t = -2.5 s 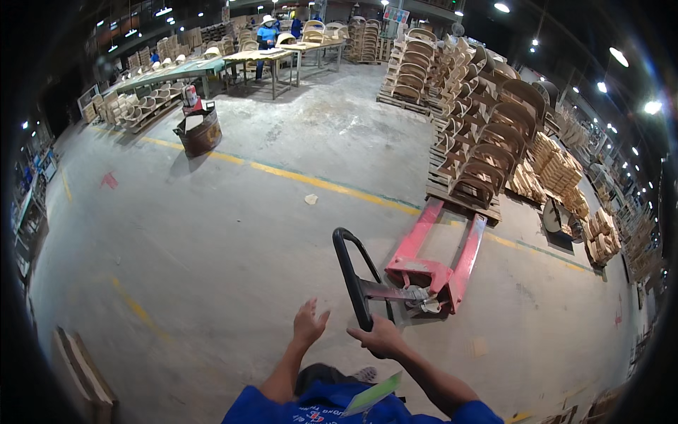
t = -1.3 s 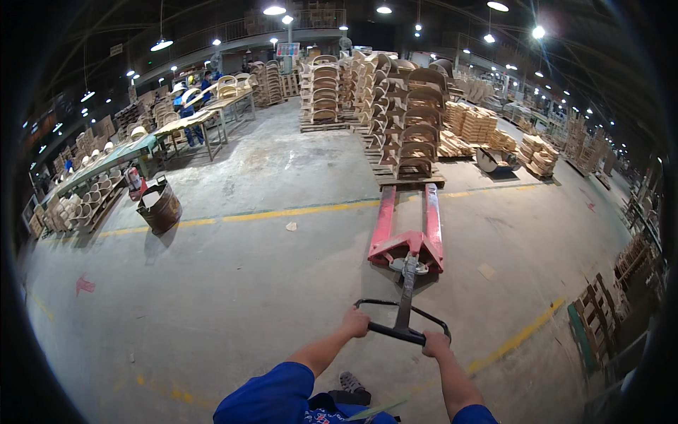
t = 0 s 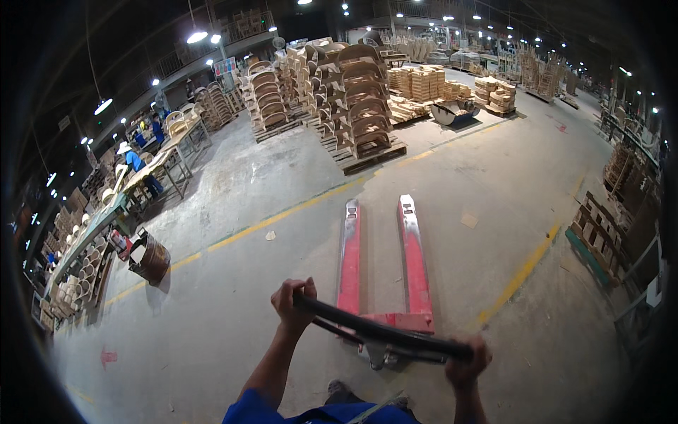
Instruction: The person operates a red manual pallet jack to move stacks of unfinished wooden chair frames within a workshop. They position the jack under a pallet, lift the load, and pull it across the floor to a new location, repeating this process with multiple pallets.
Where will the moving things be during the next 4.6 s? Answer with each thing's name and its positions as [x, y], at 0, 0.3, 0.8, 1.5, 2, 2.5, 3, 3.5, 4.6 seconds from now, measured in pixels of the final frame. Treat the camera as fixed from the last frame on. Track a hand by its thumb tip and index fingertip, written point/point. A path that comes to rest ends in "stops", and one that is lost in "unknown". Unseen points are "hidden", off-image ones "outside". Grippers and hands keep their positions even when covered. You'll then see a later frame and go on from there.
red manual pallet jack: [383, 320] [350, 341] [323, 350] [402, 336] [474, 318] [474, 270] [476, 215] [446, 181] [348, 144]
left hand: [309, 278]/[302, 286] [281, 291]/[273, 297] [325, 267]/[318, 270] [491, 265]/[480, 265] [566, 275]/[562, 271] [555, 220]/[553, 213] [537, 191]/[534, 180] [469, 166]/[465, 157] [321, 133]/[317, 132]
right hand: [453, 339]/[463, 347] [380, 421]/[407, 421] outside outside [622, 318]/[629, 314] [593, 212]/[592, 217] [532, 152]/[532, 153] [466, 129]/[467, 129] [365, 113]/[365, 110]

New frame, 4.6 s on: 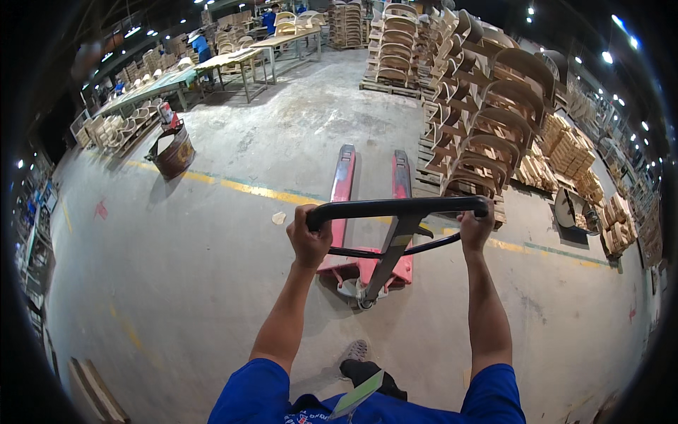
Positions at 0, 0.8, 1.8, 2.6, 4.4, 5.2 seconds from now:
red manual pallet jack: [367, 265] [346, 122] [377, 72] [384, 57] [400, 53] [398, 55]
pallet stacked with wooden chair frames: [395, 53] [395, 53] [395, 53] [395, 53] [395, 53] [400, 31]
left hand: [328, 209]/[316, 206] [322, 95]/[316, 92] [366, 55]/[364, 54] [373, 44]/[371, 43] [380, 62]/[380, 62] [379, 71]/[379, 71]
right hand: [469, 203]/[473, 197] [408, 97]/[409, 94] [421, 66]/[423, 65] [413, 52]/[414, 50] [399, 66]/[398, 67] [392, 76]/[392, 77]

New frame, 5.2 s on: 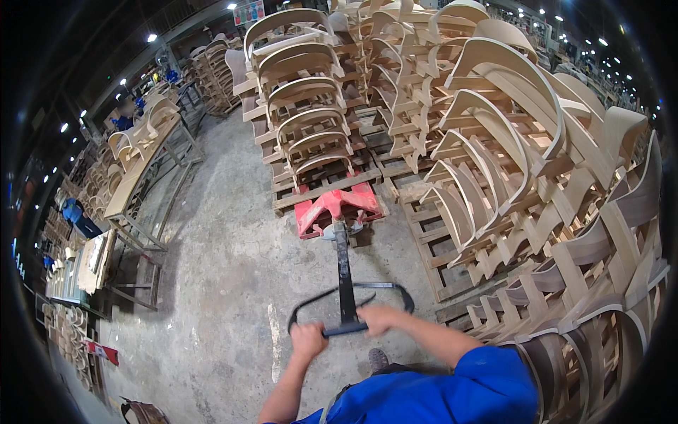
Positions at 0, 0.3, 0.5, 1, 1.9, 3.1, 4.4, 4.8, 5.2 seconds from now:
red manual pallet jack: [338, 209] [333, 208] [330, 214] [333, 209] [320, 220] [321, 220] [318, 224] [332, 214] [329, 218]
pallet stacked with wooden chair frames: [305, 109] [302, 108] [298, 112] [299, 104] [286, 111] [289, 110] [284, 122] [299, 116] [298, 121]
left hand: [324, 334]/[322, 330] [336, 349]/[329, 343] [302, 277]/[299, 274] [346, 360]/[337, 352] [323, 323]/[317, 318] [330, 342]/[326, 338] [299, 291]/[296, 285] [338, 366]/[329, 363] [295, 291]/[294, 286]
right hand: [367, 335]/[362, 318] [377, 348]/[372, 339] [353, 279]/[352, 265] [378, 356]/[375, 348] [370, 323]/[375, 308] [375, 342]/[384, 326] [359, 289]/[363, 273] [380, 362]/[382, 352] [360, 283]/[362, 272]

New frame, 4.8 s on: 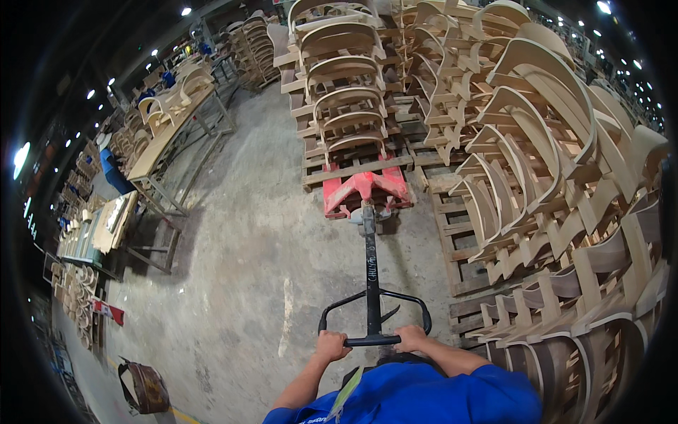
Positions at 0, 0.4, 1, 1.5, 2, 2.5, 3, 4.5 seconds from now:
red manual pallet jack: [366, 191] [365, 193] [359, 200] [348, 234] [349, 300] [363, 386] outside hidden
pallet stacked with wooden chair frames: [342, 90] [344, 94] [334, 97] [320, 115] [315, 177] [334, 303] outside hidden
left hand: [351, 344]/[343, 340] [322, 262]/[322, 257] [329, 310]/[326, 307] [331, 335]/[330, 330] [329, 387]/[326, 382] outside outside unknown
right hand: [394, 346]/[397, 335] [388, 262]/[392, 250] [385, 317]/[390, 305] [384, 338]/[386, 329] [381, 392]/[380, 383] outside outside unknown

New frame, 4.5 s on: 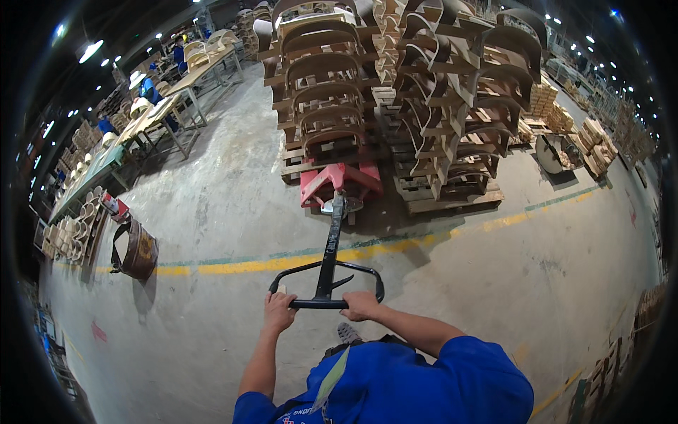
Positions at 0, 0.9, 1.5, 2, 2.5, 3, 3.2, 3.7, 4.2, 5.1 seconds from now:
red manual pallet jack: [340, 183] [349, 266] [345, 335] [368, 369] [378, 369] [344, 413] outside outside outside outside
pallet stacked with wooden chair frames: [325, 90] [331, 152] [318, 228] [323, 137] stops
left hand: [299, 307]/[298, 296] [331, 388]/[330, 378] outside/[347, 421] outside outside outside outside outside outside outside
right hand: [342, 313]/[348, 304] [390, 383]/[395, 370] [402, 418]/[401, 393] outside/[397, 409] outside/[418, 423] outside outside outside outside outside

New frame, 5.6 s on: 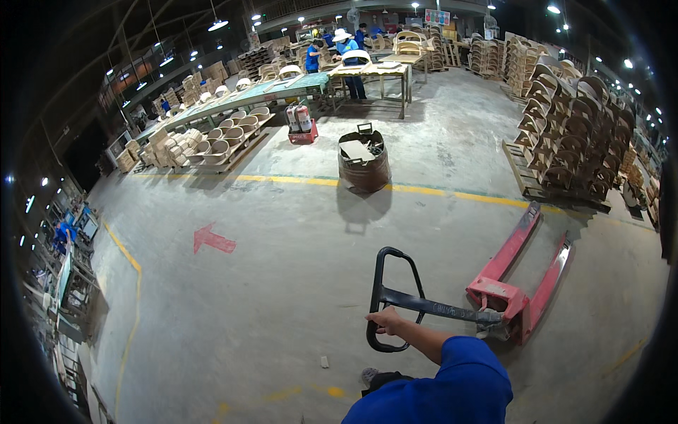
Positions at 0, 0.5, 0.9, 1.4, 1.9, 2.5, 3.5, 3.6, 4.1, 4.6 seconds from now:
red manual pallet jack: [502, 299] [426, 312] [334, 336] [259, 384] [245, 364] [290, 405] outside outside [521, 406] [578, 361]
left hand: [316, 388]/[314, 391] [260, 359]/[259, 359] [244, 313]/[238, 291] [222, 334]/[219, 331] [274, 284]/[272, 281] [417, 302]/[416, 300] outside unknown
right hand: [364, 317]/[371, 318] [292, 317]/[313, 313] [252, 367]/[273, 364] [222, 422]/[235, 420] outside [248, 398]/[242, 407] unknown

